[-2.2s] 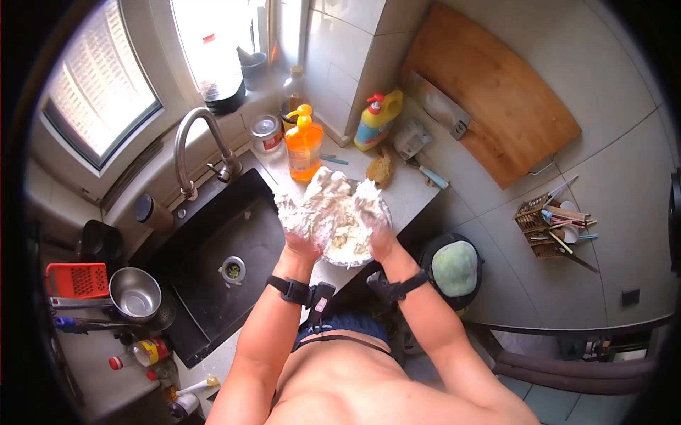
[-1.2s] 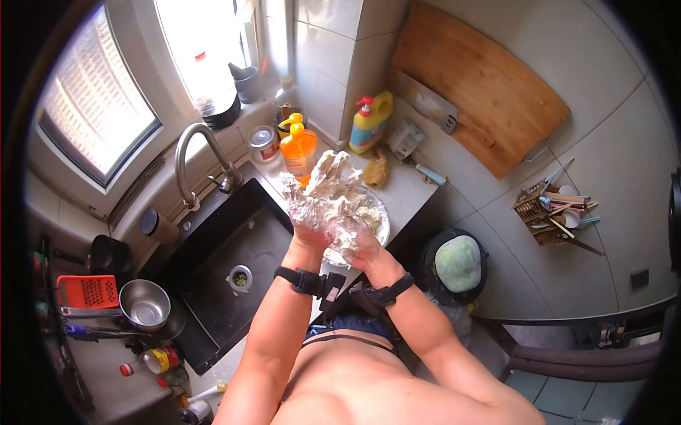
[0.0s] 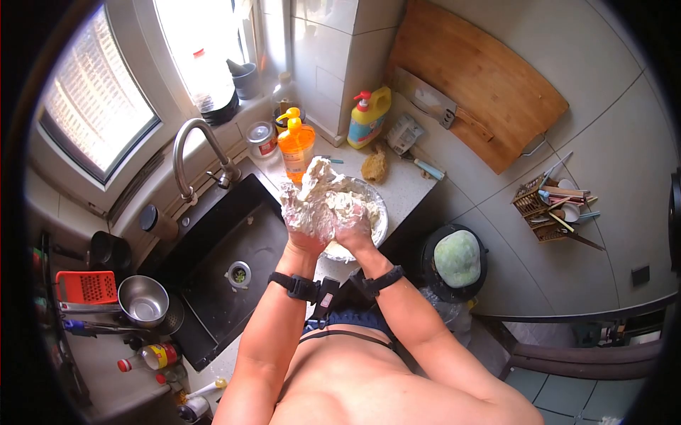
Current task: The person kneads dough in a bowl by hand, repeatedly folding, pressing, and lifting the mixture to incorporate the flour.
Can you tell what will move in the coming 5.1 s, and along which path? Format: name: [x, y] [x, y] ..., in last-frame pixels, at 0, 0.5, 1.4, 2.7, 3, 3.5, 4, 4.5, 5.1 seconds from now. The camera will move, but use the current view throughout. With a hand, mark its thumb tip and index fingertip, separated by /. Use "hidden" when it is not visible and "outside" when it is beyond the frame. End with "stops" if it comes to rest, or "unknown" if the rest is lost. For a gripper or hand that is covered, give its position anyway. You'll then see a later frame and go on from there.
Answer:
sticky white dough: [328, 205] [323, 210] [326, 216] [340, 212] [345, 210] [347, 213] [351, 215] [361, 211] [354, 214]
left hand: [287, 188]/[324, 171] [282, 190]/[323, 176] [290, 203]/[325, 188] [301, 196]/[336, 189] [307, 193]/[347, 190] [313, 196]/[348, 190] [292, 189]/[338, 184] [326, 204]/[347, 206] [340, 249]/[349, 239]
right hand: [328, 216]/[331, 199] [336, 208]/[341, 193] [326, 214]/[327, 198] [322, 212]/[325, 195] [331, 201]/[328, 190] [343, 192]/[338, 185] [371, 191]/[371, 178] [329, 208]/[329, 196] [351, 198]/[344, 193]

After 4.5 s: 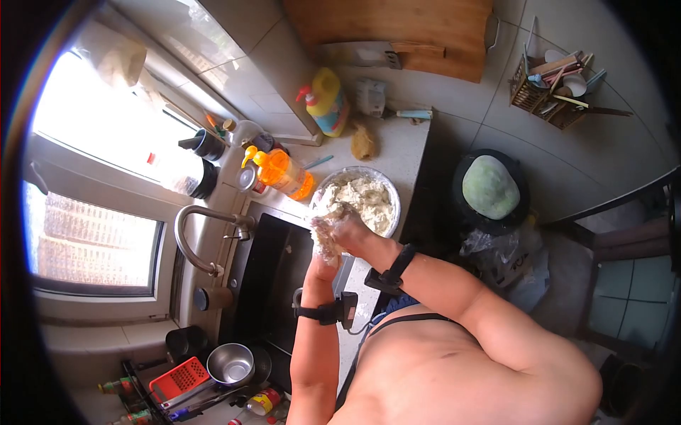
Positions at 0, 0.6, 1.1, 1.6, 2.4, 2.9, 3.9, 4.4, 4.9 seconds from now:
sticky white dough: [349, 207] [348, 211] [353, 205] [347, 208] [349, 212] [350, 210] [349, 216] [338, 224] [342, 218]
left hand: [311, 222]/[337, 208] [352, 250]/[356, 236] [338, 227]/[341, 212] [353, 229]/[350, 212] [307, 225]/[309, 216] [335, 221]/[342, 211] [280, 220]/[283, 215] [285, 224]/[327, 210] [317, 225]/[335, 214]
right hand: [315, 224]/[312, 212] [336, 199]/[330, 197] [345, 202]/[347, 190] [336, 235]/[336, 214] [342, 239]/[334, 229] [340, 248]/[335, 239] [357, 259]/[334, 255] [350, 199]/[315, 206] [355, 224]/[337, 217]

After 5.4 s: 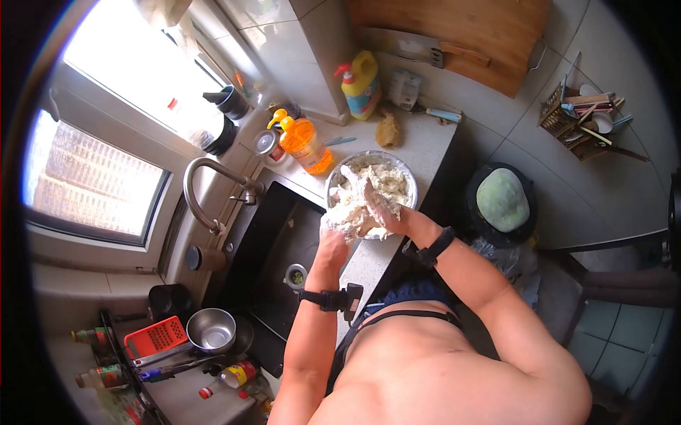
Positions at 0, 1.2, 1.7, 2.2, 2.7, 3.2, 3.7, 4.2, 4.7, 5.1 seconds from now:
left hand: [357, 212]/[360, 202] [341, 195]/[339, 188] [348, 206]/[354, 194] [371, 205]/[362, 189] [325, 195]/[318, 183] [358, 215]/[349, 192] [368, 217]/[358, 191] [355, 217]/[353, 199] [347, 221]/[344, 203] [362, 235]/[351, 200]
right hand: [363, 220]/[358, 191] [368, 242]/[354, 209] [410, 158]/[368, 154] [404, 165]/[367, 159] [405, 163]/[361, 160] [386, 203]/[367, 199] [379, 208]/[355, 203] [377, 235]/[357, 216] [403, 218]/[392, 191] [401, 239]/[389, 201]

